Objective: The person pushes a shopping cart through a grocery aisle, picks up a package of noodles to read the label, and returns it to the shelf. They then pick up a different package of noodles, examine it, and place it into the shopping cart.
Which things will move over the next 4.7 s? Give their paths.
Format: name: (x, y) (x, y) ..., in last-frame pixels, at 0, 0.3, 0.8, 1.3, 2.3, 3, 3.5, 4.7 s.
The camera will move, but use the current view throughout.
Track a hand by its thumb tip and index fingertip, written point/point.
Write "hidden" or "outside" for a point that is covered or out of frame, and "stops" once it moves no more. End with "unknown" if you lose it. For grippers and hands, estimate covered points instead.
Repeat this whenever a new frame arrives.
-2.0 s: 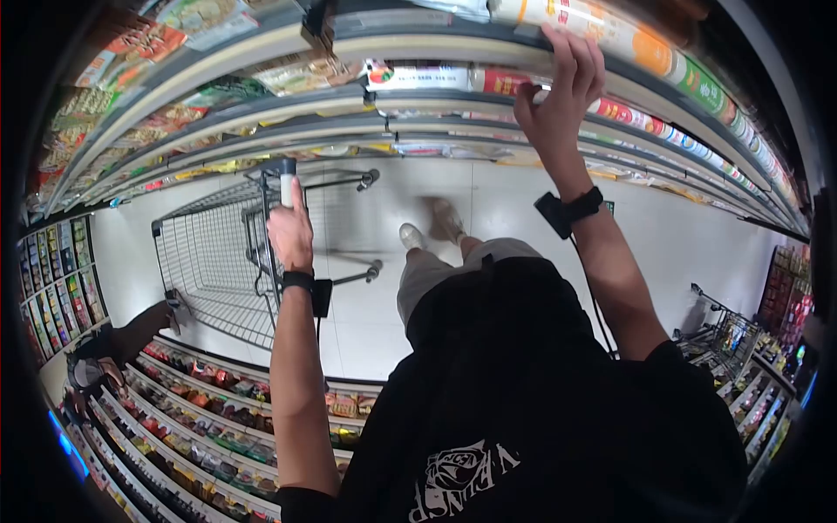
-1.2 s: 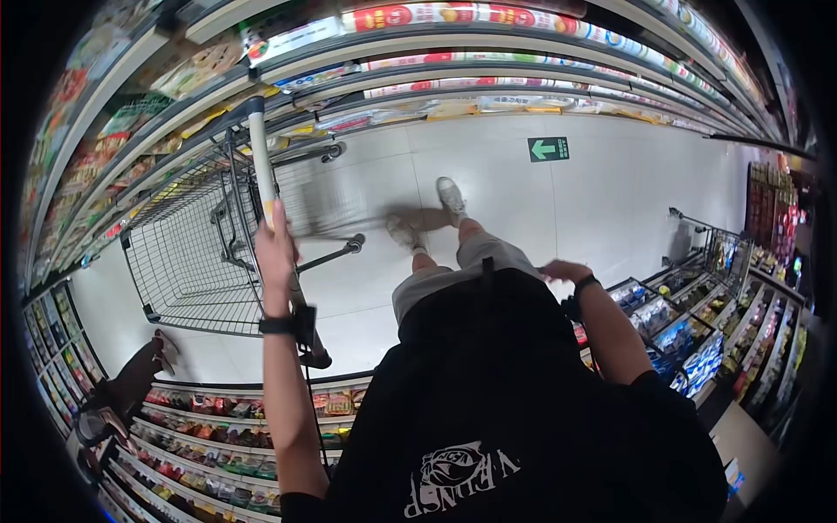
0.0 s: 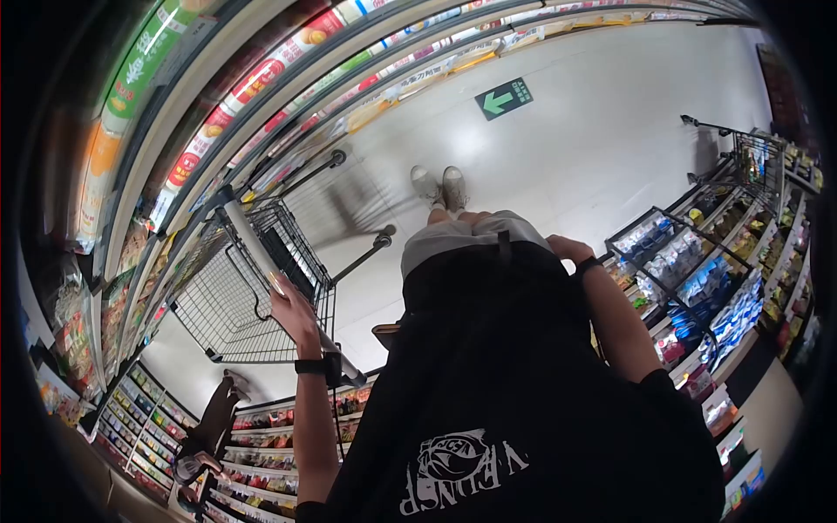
metal shopping cart: (249, 290) (260, 268) (296, 250) (333, 223) (384, 179) (479, 148) (510, 178) (566, 157)
left hand: (281, 275)/(295, 287) (297, 248)/(309, 265) (337, 227)/(331, 243) (393, 199)/(384, 221) (451, 167)/(444, 191) (522, 147)/(499, 171) (551, 140)/(530, 167) (591, 135)/(568, 158)
right hand: (540, 256)/(537, 251) (552, 228)/(549, 231) (600, 192)/(593, 184) (666, 216)/(646, 209) (681, 159)/(671, 159) (691, 145)/(681, 147) (692, 159)/(681, 156) (721, 141)/(715, 145)

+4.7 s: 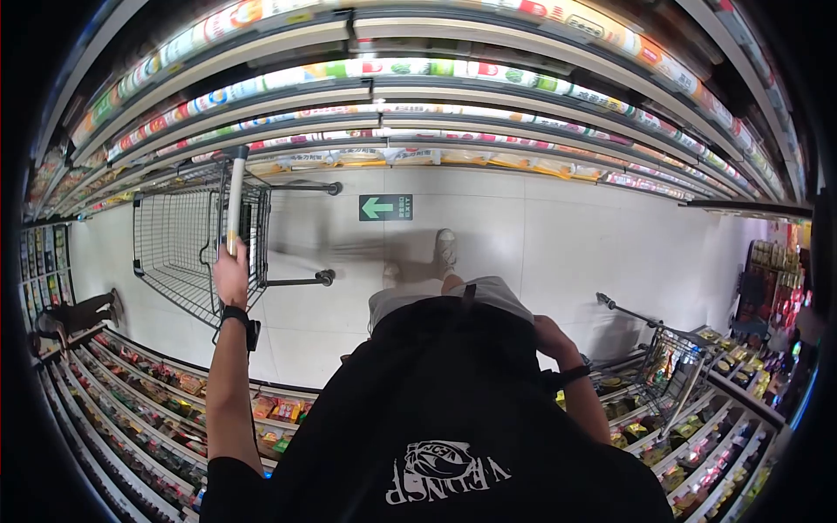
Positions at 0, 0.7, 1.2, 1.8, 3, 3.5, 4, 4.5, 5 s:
metal shopping cart: (203, 242) (238, 225) (242, 222) (232, 225) (237, 222) (241, 218) stops
left hand: (238, 238)/(232, 250) (276, 234)/(268, 251) (299, 230)/(291, 248) stops
right hand: (521, 321)/(512, 325) (539, 290)/(538, 281) (506, 289)/(505, 285) (495, 294)/(485, 276) (505, 299)/(502, 298) (507, 302)/(509, 298) stops

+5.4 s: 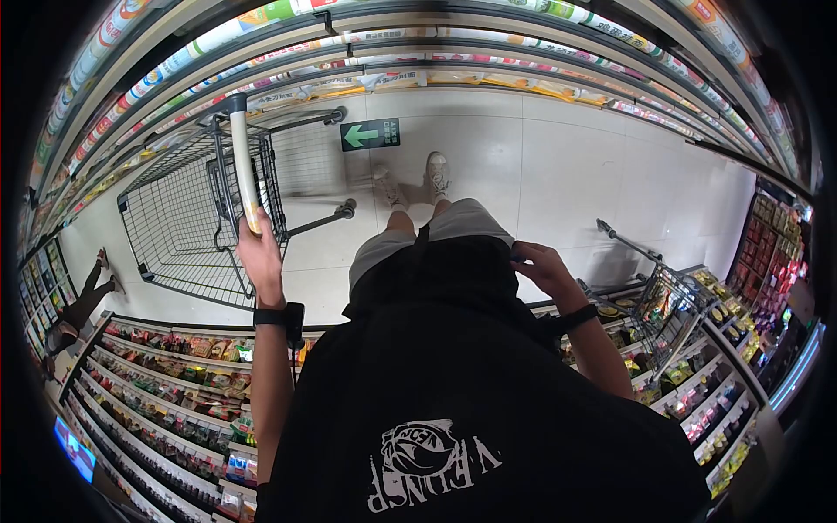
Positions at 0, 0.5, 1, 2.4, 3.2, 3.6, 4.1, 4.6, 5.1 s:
metal shopping cart: (203, 218) (199, 217) (190, 223) (230, 180) (236, 177) (229, 176) (195, 195) (197, 204) (260, 169)
left hand: (261, 209)/(262, 226) (260, 206)/(262, 224) (258, 206)/(261, 221) (258, 199)/(260, 214) (259, 191)/(253, 208) (260, 186)/(261, 205) (261, 181)/(262, 200) (265, 182)/(266, 201) (292, 176)/(287, 198)
right hand: (511, 266)/(511, 252) (510, 266)/(509, 252) (502, 270)/(508, 256) (571, 232)/(576, 217) (580, 226)/(587, 216) (565, 218)/(556, 213) (541, 217)/(526, 222) (559, 207)/(545, 216) (611, 191)/(595, 202)

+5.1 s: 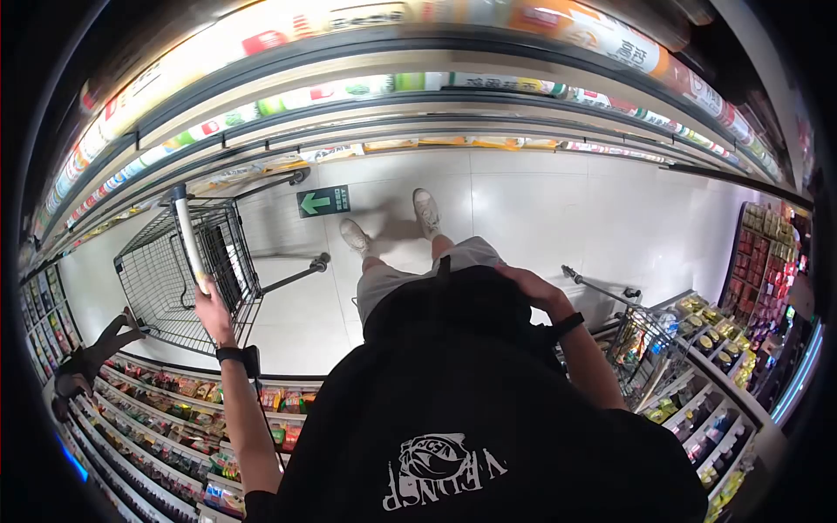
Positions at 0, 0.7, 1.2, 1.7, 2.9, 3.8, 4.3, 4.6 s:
metal shopping cart: (186, 269) (223, 287) (264, 329) (316, 348) (465, 329) (446, 322) (427, 322) (401, 295)
left hand: (206, 276)/(210, 288) (268, 293)/(272, 310) (336, 331)/(327, 340) (407, 357)/(393, 365) (555, 304)/(549, 307) (474, 382)/(472, 365) (415, 368)/(411, 353) (351, 353)/(335, 344)
right hand: (500, 265)/(485, 277) (535, 276)/(525, 287) (559, 324)/(548, 323) (588, 314)/(576, 316) (605, 316)/(601, 304) (594, 298)/(594, 305) (583, 313)/(594, 322) (568, 298)/(581, 305)

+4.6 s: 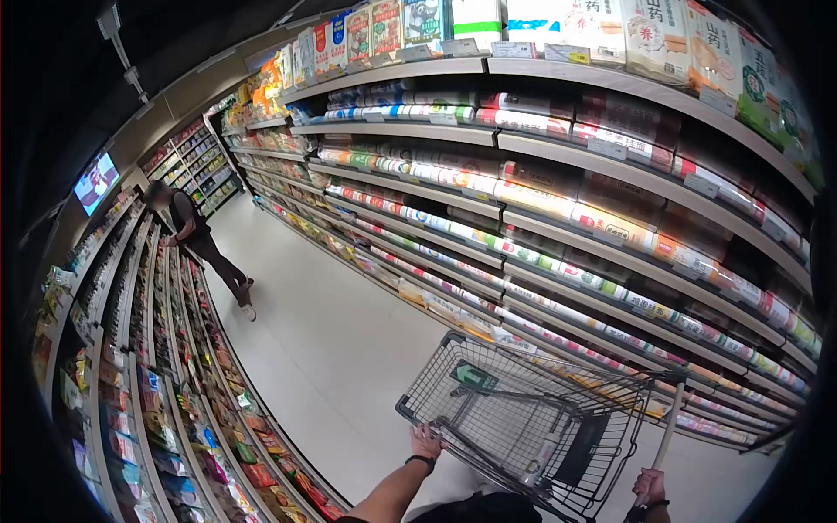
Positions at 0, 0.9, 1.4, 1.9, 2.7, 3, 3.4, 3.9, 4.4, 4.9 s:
metal shopping cart: (530, 421) (494, 396) (457, 393) (428, 370) (392, 349) (386, 335) (376, 314) stops
white noodle package with green emblem: (539, 463) (539, 463) (539, 463) (539, 463) (405, 359) (388, 341) (347, 272) (351, 203) (393, 150) (416, 151)
left hand: (448, 445)/(438, 434) (394, 395)/(388, 385) (357, 377)/(353, 368) (339, 353)/(334, 349) (410, 370)/(403, 363) (396, 350)/(389, 344) (350, 268)/(357, 270) (338, 189)/(351, 193) (381, 142)/(385, 143) (402, 151)/(405, 152)
right hand: (644, 470)/(652, 479) (555, 481)/(594, 463) (503, 476)/(500, 486) (456, 428)/(453, 437) (404, 386)/(409, 396) (399, 371)/(394, 381) (372, 325)/(391, 311) (371, 219)/(387, 216) (416, 148)/(424, 150) (437, 152)/(446, 158)

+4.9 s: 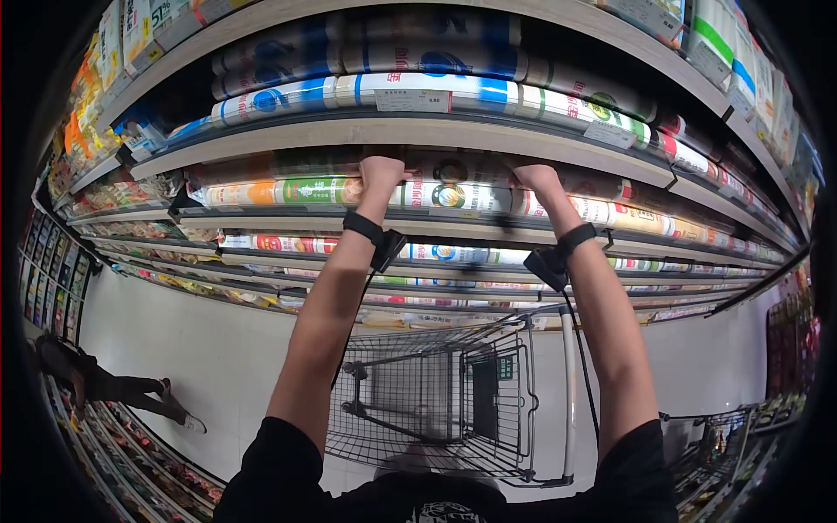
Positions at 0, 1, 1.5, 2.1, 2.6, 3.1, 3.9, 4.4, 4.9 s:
white noodle package with green emblem: (454, 158) (452, 140) (452, 140) (452, 140) (462, 143) (455, 142) (442, 354) (502, 432) (486, 316)
left hand: (400, 155)/(396, 154) (391, 442)/(377, 437) (404, 457)/(385, 446) (387, 460)/(358, 440) (362, 456)/(339, 431) (360, 453)/(341, 434) (395, 358)/(407, 323) (439, 432)/(510, 395) (435, 336)/(429, 308)
right hand: (500, 159)/(506, 166) (545, 440)/(555, 428) (561, 441)/(566, 437) (556, 386)/(576, 345) (452, 154)/(462, 131) (449, 156)/(458, 134) (463, 398)/(469, 350) (514, 506)/(516, 466) (565, 331)/(555, 305)

